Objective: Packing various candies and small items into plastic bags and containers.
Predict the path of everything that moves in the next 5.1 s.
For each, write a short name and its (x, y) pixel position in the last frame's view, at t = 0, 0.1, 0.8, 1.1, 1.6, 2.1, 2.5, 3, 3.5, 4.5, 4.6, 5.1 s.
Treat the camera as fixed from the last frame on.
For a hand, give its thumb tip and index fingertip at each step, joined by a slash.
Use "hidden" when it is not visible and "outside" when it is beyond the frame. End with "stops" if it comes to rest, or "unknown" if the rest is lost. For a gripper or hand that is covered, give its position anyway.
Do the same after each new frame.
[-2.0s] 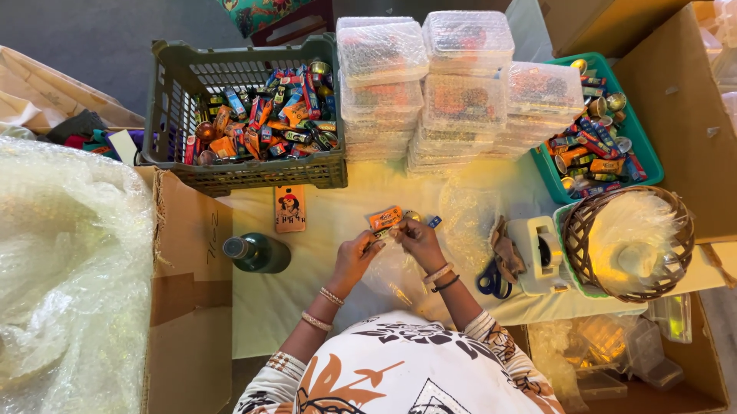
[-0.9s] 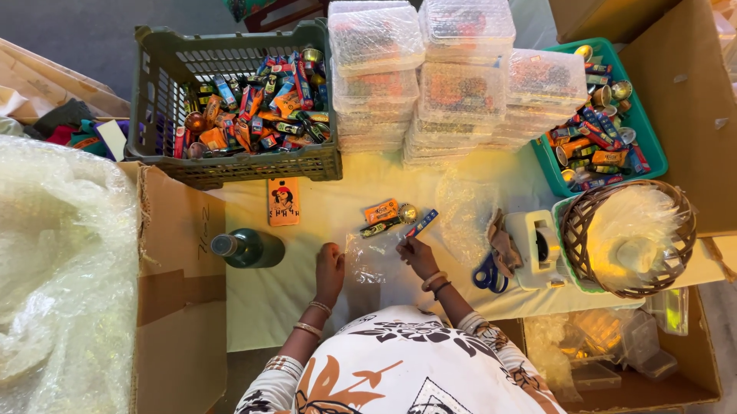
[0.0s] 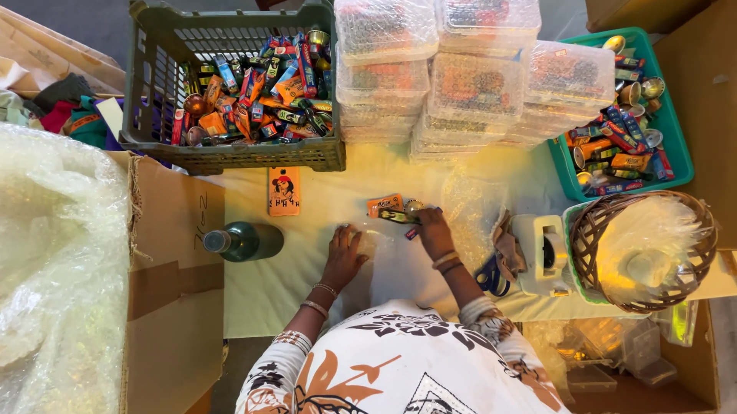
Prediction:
black and green candy pack: (395, 215) (407, 217) (419, 242) (415, 242) (418, 242) (417, 236) (416, 236) (409, 245) (381, 245) (368, 253) stops
left hand: (367, 257)/(360, 233) (368, 256)/(361, 231) (386, 238)/(392, 229) (388, 240)/(391, 230) (388, 236)/(388, 229) (388, 235)/(388, 232) (389, 234)/(394, 231) (391, 235)/(396, 231) (367, 236)/(368, 226) (354, 251)/(358, 228) stops
right hand: (413, 227)/(415, 216) (421, 229)/(424, 218) (430, 253)/(436, 246) (429, 252)/(433, 245) (430, 253)/(435, 245) (428, 247)/(434, 240) (427, 246)/(431, 239) (419, 247)/(419, 239) (405, 250)/(402, 241) (389, 250)/(386, 244) (389, 250)/(387, 244) (399, 242)/(400, 238)

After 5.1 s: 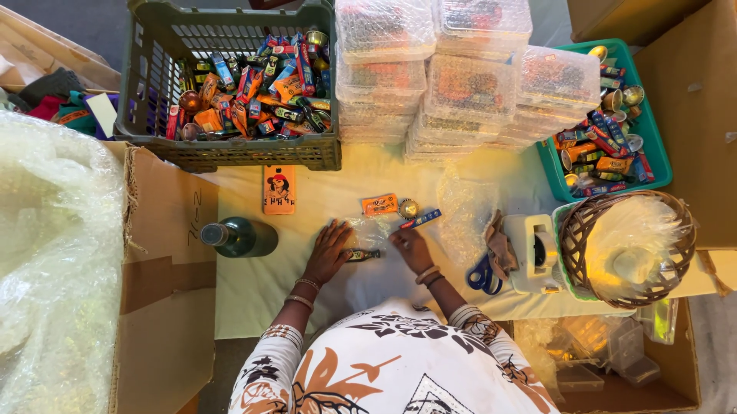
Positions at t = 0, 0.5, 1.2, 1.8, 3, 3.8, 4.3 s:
orange candy packet: (379, 205) (379, 205) (379, 205) (379, 205) (379, 205) (399, 204) (382, 233)
blue and red candy stick: (420, 220) (421, 216) (419, 232) (398, 236) (360, 241) stops
right hand: (392, 241)/(393, 237) (434, 222)/(434, 213) (428, 236)/(430, 226) (414, 229)/(410, 229) (377, 232)/(379, 230) (411, 207)/(412, 201) (396, 225)/(395, 226)

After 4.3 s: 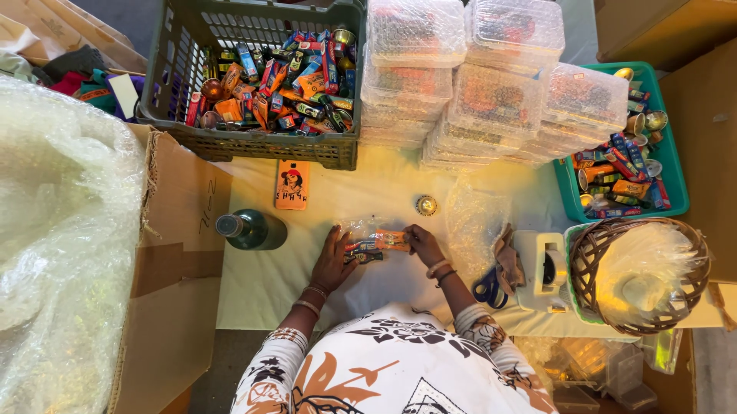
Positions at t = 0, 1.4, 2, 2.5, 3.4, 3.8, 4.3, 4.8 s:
orange candy packet: (390, 240) (357, 231) (355, 231) (354, 234) (349, 231) stops
gold foil candy cup: (426, 205) (415, 219) (381, 231) (369, 233) stops
left hand: (359, 260)/(347, 232) (358, 260)/(348, 232) (357, 260)/(347, 231) (357, 259)/(346, 231) (357, 260)/(357, 236) stops
right hand: (405, 234)/(403, 234) (411, 227)/(420, 210) (379, 238)/(387, 222) (381, 236)/(381, 230) (369, 237)/(378, 225) (372, 235)/(378, 227) stops

